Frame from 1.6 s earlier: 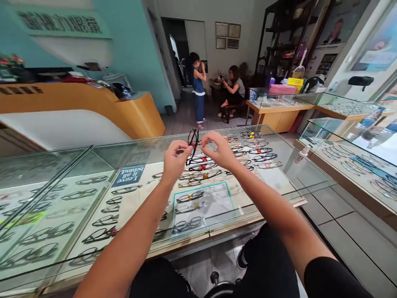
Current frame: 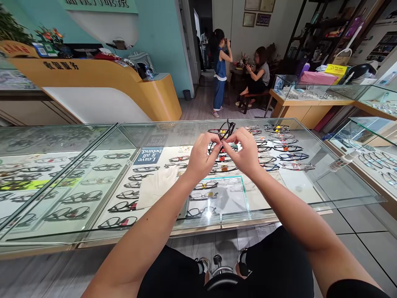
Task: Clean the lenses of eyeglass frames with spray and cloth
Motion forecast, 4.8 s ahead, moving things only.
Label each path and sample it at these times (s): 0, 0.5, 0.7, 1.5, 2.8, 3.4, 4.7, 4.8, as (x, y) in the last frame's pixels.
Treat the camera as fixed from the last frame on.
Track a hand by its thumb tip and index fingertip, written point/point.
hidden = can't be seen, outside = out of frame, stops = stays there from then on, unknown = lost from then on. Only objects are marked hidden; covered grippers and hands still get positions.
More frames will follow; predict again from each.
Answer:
black-framed eyeglasses: (222, 136) (226, 138) (225, 144) (224, 155) (223, 138) (225, 139) (220, 138) (219, 138)
left hand: (221, 143)/(219, 144) (225, 145)/(224, 147) (225, 146)/(224, 149) (222, 152)/(220, 159) (217, 140)/(216, 142) (181, 136)/(182, 136) (223, 139)/(217, 142) (222, 138)/(217, 141)
right hand: (223, 141)/(227, 146) (226, 142)/(230, 149) (227, 143)/(230, 150) (230, 149)/(230, 156) (220, 139)/(228, 151) (225, 136)/(235, 146) (220, 143)/(225, 149) (220, 143)/(224, 148)

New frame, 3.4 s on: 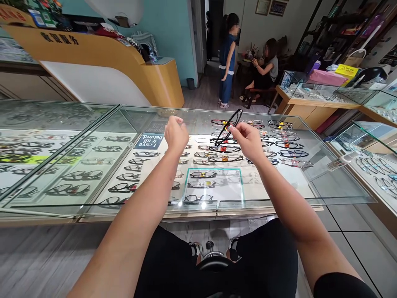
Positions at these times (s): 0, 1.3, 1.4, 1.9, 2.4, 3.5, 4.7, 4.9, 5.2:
black-framed eyeglasses: (228, 128) (223, 128) (223, 127) (219, 124) (224, 129) (213, 121) (222, 126) stops
left hand: (183, 123)/(184, 123) (226, 129)/(220, 131) (225, 127)/(220, 131) (221, 124)/(217, 128) (227, 130)/(223, 134) (218, 122)/(213, 126) (226, 131)/(220, 133) (226, 132)/(220, 133) (228, 135)/(220, 135)
right hand: (229, 125)/(237, 137) (223, 132)/(227, 139) (223, 131)/(226, 138) (240, 120)/(241, 119) (229, 129)/(246, 117) (234, 135)/(232, 134) (223, 131)/(227, 134) (222, 131)/(226, 135) (222, 135)/(228, 136)

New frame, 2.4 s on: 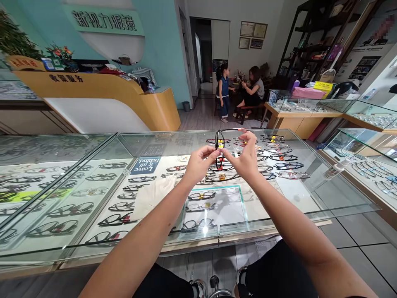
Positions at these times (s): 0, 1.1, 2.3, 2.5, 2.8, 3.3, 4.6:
black-framed eyeglasses: (220, 149) (208, 142) (217, 146) (217, 147) (218, 148) (219, 149) (231, 142)
left hand: (222, 150)/(219, 153) (213, 144)/(209, 146) (221, 151)/(216, 152) (222, 152)/(216, 153) (223, 155)/(216, 155) (223, 156)/(217, 156) (188, 152)/(188, 162)
right hand: (224, 148)/(239, 136) (230, 153)/(228, 152) (218, 151)/(223, 153) (218, 152)/(222, 154) (218, 155)/(224, 155) (218, 157)/(221, 153) (222, 150)/(222, 148)

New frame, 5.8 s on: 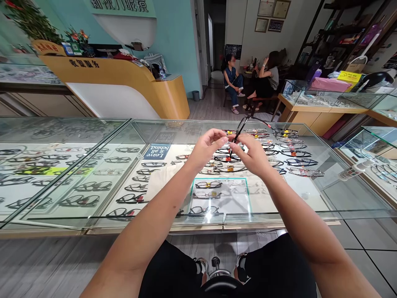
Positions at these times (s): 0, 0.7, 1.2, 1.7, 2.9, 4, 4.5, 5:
black-framed eyeglasses: (236, 137) (220, 144) (212, 144) (203, 141) (224, 140) (219, 137) stops
left hand: (230, 137)/(226, 138) (235, 144)/(231, 147) (232, 141)/(225, 147) (212, 134)/(211, 144) (234, 141)/(232, 142) (231, 136)/(233, 139) (232, 138)/(235, 138) (232, 139)/(235, 141)
right hand: (229, 144)/(226, 144) (228, 148)/(221, 146) (229, 145)/(227, 145) (215, 166)/(213, 169) (232, 144)/(230, 148) (237, 136)/(234, 140) (232, 141)/(231, 145) (231, 144)/(231, 147)

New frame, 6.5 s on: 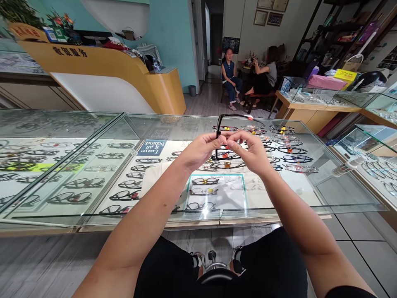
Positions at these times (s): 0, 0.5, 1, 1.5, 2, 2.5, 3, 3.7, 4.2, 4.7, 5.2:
black-framed eyeglasses: (218, 137) (218, 135) (219, 135) (220, 136) (222, 137) (216, 133) (211, 128) (210, 128) (211, 128) stops
left hand: (228, 136)/(234, 144) (227, 135)/(234, 139) (228, 135)/(233, 139) (230, 137)/(233, 140) (231, 139)/(230, 145) (226, 133)/(230, 137) (221, 126)/(223, 133) (221, 125)/(222, 133) (223, 126)/(223, 133) (222, 127)/(222, 134) (221, 126)/(226, 136)
right hand: (226, 142)/(228, 146) (227, 141)/(227, 145) (229, 141)/(227, 144) (230, 142)/(229, 147) (230, 143)/(230, 149) (232, 144)/(230, 149) (220, 156)/(220, 160) (212, 166)/(216, 174) (216, 165)/(226, 176) (214, 175)/(218, 178) (221, 158)/(231, 172)

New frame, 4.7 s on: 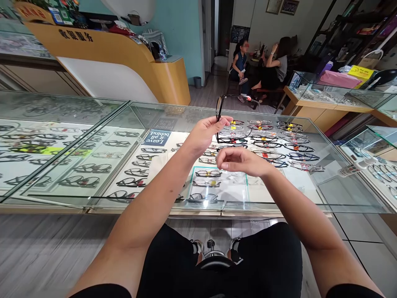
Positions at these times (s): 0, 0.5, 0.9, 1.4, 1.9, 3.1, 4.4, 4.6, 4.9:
black-framed eyeglasses: (219, 119) (221, 121) (222, 123) (229, 125) (234, 131) (390, 195) outside outside (347, 191)
small white spray bottle: (352, 170) (352, 170) (352, 170) (352, 170) (352, 170) (352, 170) (376, 151) (341, 135) (233, 117)
left hand: (231, 118)/(229, 126) (230, 116)/(234, 128) (232, 119)/(230, 132) (238, 126)/(244, 126) (244, 132)/(248, 128) (234, 121)/(225, 132) (375, 162)/(368, 155) (348, 145)/(335, 140) (252, 127)/(238, 125)
right hand: (221, 166)/(224, 170) (229, 149)/(237, 165) (225, 154)/(226, 163) (225, 142)/(231, 131) (229, 143)/(230, 134) (373, 204)/(350, 187) outside outside (336, 193)/(315, 184)

